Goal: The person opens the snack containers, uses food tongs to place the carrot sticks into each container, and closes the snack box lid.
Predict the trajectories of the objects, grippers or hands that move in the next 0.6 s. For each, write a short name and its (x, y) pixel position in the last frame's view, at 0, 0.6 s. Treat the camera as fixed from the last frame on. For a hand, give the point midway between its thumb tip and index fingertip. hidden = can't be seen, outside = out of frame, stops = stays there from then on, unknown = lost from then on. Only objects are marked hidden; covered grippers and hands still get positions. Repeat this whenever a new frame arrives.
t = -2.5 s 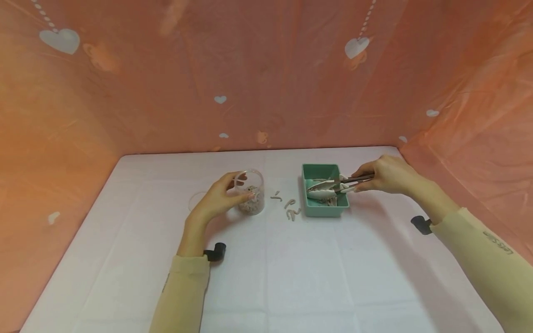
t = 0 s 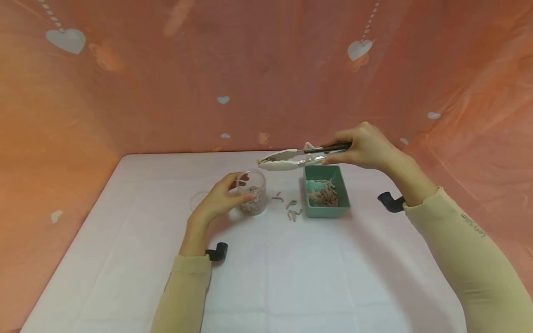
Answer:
white-tipped metal food tongs: (308, 156) (285, 167)
small bunch of brown snack sticks: (266, 161) (245, 174)
right hand: (321, 159) (296, 167)

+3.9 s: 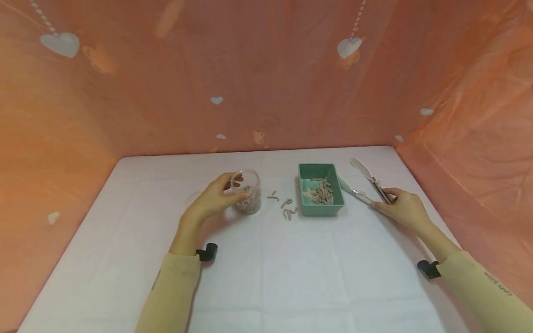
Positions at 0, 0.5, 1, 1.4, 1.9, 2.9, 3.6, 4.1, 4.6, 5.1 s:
clear plastic snack jar: (246, 192) (246, 192) (246, 192) (246, 192) (247, 192) (258, 194) stops
clear round plastic lid: (196, 202) (196, 202) (196, 202) (200, 200) (200, 201) (243, 181) (240, 185) (241, 185) (245, 183) (241, 184)
left hand: (242, 185) (236, 181) (206, 178) (204, 196) (201, 203) (247, 177) (241, 179) (243, 182) (246, 178) (241, 180)
right hand: (375, 197) (337, 168) (265, 176) (249, 186) (245, 188) (250, 187) (247, 192) (247, 192) (250, 187) (246, 192)

